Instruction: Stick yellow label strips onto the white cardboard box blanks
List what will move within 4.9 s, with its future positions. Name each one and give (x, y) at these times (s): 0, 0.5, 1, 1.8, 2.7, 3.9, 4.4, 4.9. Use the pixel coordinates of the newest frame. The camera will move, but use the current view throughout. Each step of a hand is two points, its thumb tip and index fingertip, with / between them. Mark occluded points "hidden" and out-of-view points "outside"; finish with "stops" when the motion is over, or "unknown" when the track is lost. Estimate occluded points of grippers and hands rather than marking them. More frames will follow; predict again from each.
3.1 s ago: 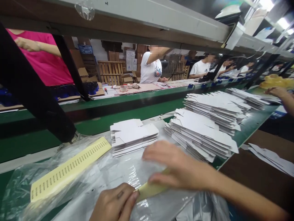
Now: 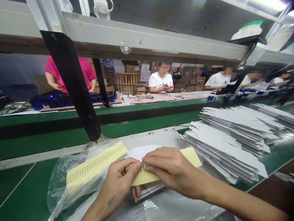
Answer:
yellow label strip: (158, 169) (162, 173) (165, 173) (167, 174) (174, 172) (169, 170) (160, 176) (167, 172)
white cardboard box blank: (146, 161) (146, 161) (146, 161) (153, 161) (216, 135) (212, 140) stops
left hand: (142, 162)/(146, 172) (147, 180)/(148, 178) (147, 180)/(148, 177) (143, 180)/(147, 179) (148, 180)/(152, 189) (145, 176)/(151, 186) (145, 176)/(150, 185) (147, 178)/(151, 176)
right hand: (148, 166)/(142, 167) (139, 150)/(139, 153) (138, 153)/(135, 157) (137, 150)/(138, 147) (201, 112)/(200, 115) (155, 176)/(150, 179) (155, 157)/(153, 162) (143, 153)/(142, 156)

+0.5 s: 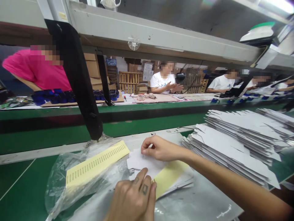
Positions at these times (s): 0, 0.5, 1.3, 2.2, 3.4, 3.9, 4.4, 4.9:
yellow label strip: (168, 177) (170, 177) (173, 179) (181, 177) (178, 176) (166, 181) (173, 176) (173, 177)
white cardboard box blank: (154, 167) (154, 167) (158, 163) (226, 139) (227, 145) stops
left hand: (151, 184)/(152, 182) (152, 184)/(152, 180) (147, 183)/(151, 183) (153, 185)/(157, 195) (151, 180)/(156, 191) (150, 180)/(155, 190) (152, 181)/(156, 180) (152, 182)/(156, 182)
right hand: (144, 151)/(143, 155) (141, 154)/(138, 158) (141, 150)/(141, 148) (210, 115)/(209, 118) (162, 181)/(156, 184) (162, 160)/(160, 166) (147, 154)/(146, 158) (145, 158)/(144, 159)

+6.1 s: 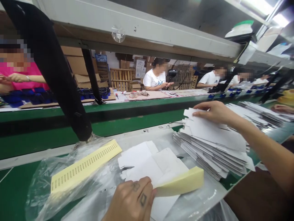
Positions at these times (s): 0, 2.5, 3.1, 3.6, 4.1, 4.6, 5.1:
yellow label strip: (178, 184) hidden (178, 170) (167, 175) (164, 175) stops

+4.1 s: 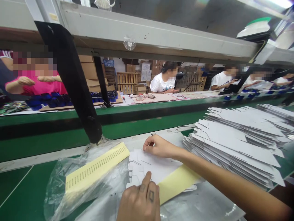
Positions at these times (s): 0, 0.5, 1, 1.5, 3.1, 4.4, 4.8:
yellow label strip: (177, 182) (177, 183) (177, 183) (178, 185) (181, 168) (156, 138) (127, 134)
white cardboard box blank: (157, 168) (157, 168) (157, 168) (160, 169) (225, 133) stops
left hand: (151, 189)/(154, 188) (150, 191)/(154, 188) (150, 191)/(155, 189) (152, 191)/(155, 189) (157, 176)/(158, 179) (138, 138)/(138, 145) (114, 136)/(114, 142)
right hand: (147, 150)/(143, 153) (149, 152)/(147, 156) (147, 156)/(146, 157) (147, 161)/(148, 152) (202, 130)/(197, 119) (143, 137)/(138, 142) (144, 151)/(144, 155)

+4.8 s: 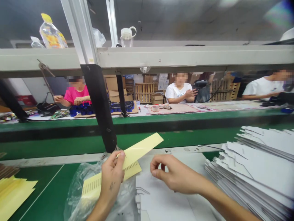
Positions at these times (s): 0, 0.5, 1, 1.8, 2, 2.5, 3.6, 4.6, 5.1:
yellow label strip: (139, 149) (142, 148) (137, 143) (140, 144) (140, 144) (138, 144) (164, 166) (169, 163) (170, 166)
white cardboard box blank: (166, 198) (166, 198) (166, 198) (166, 198) (170, 198) (205, 184) outside (268, 172) (268, 172)
left hand: (127, 150)/(126, 156) (126, 152)/(126, 156) (121, 151)/(121, 156) (125, 152)/(124, 156) (125, 152)/(124, 156) (124, 152)/(122, 155) (147, 167)/(143, 166) (139, 162)/(140, 163) (141, 164)/(142, 166)
right hand: (155, 171)/(155, 177) (153, 165)/(152, 168) (148, 174)/(147, 179) (146, 181)/(146, 179) (147, 174)/(138, 162) (166, 153)/(161, 144) (234, 154)/(251, 161) (151, 160)/(143, 160) (147, 162)/(143, 168)

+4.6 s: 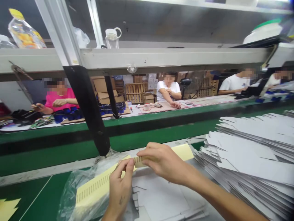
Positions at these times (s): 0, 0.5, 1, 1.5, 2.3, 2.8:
yellow label strip: (161, 157) (162, 160) (162, 164) (155, 170) (116, 152) (125, 154)
left hand: (133, 160)/(134, 162) (135, 162)/(136, 164) (137, 163)/(137, 168) (131, 169)/(131, 178) (93, 166)/(92, 173) (105, 164)/(99, 170)
right hand: (144, 157)/(136, 158) (140, 160)/(137, 166) (141, 161)/(138, 166) (134, 173)/(133, 178) (143, 170)/(141, 173) (141, 175)/(141, 180)

